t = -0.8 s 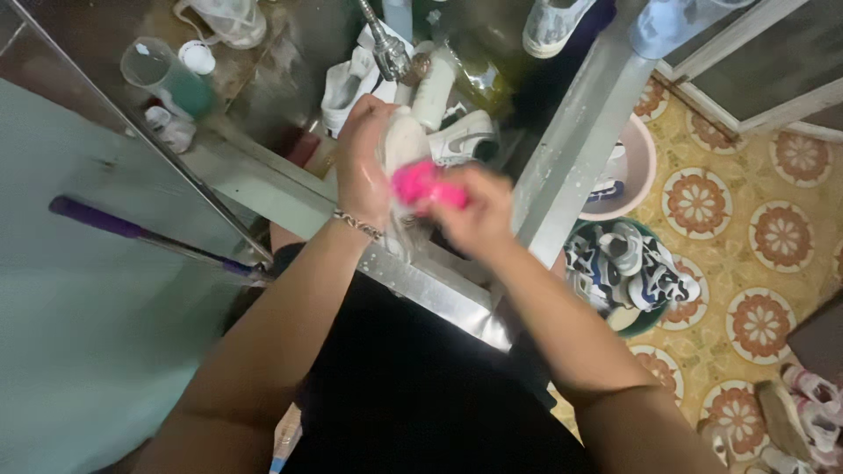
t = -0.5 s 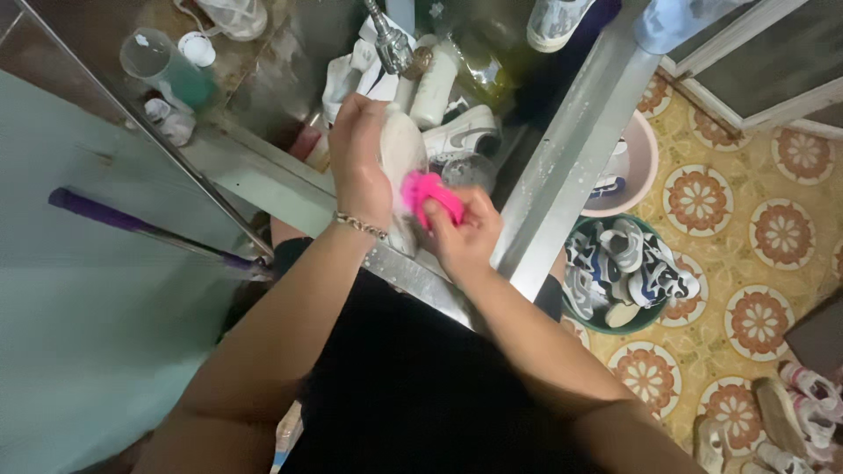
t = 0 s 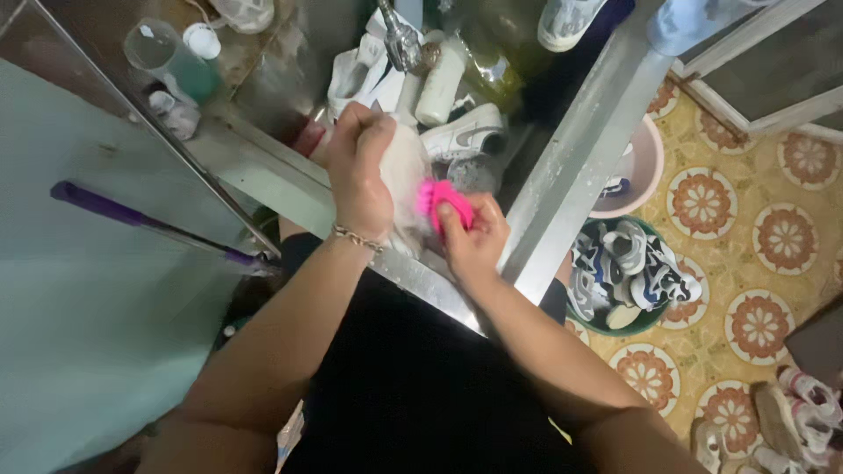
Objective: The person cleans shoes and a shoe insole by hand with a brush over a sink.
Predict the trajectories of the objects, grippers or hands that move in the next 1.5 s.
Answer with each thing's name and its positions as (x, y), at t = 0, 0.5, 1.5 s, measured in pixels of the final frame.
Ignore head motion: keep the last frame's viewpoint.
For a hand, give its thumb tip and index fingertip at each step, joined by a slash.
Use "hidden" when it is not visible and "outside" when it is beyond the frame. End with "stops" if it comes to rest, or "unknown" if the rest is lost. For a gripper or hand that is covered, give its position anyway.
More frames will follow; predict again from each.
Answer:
pink scrub brush: (444, 205) (441, 183) (431, 172)
soapy white shoe: (404, 182) (393, 173) (388, 188)
left hand: (386, 110)/(383, 131) (375, 117)/(376, 135) (360, 132)/(362, 149)
right hand: (442, 193)/(452, 199) (437, 178)/(450, 183) (416, 165)/(433, 164)

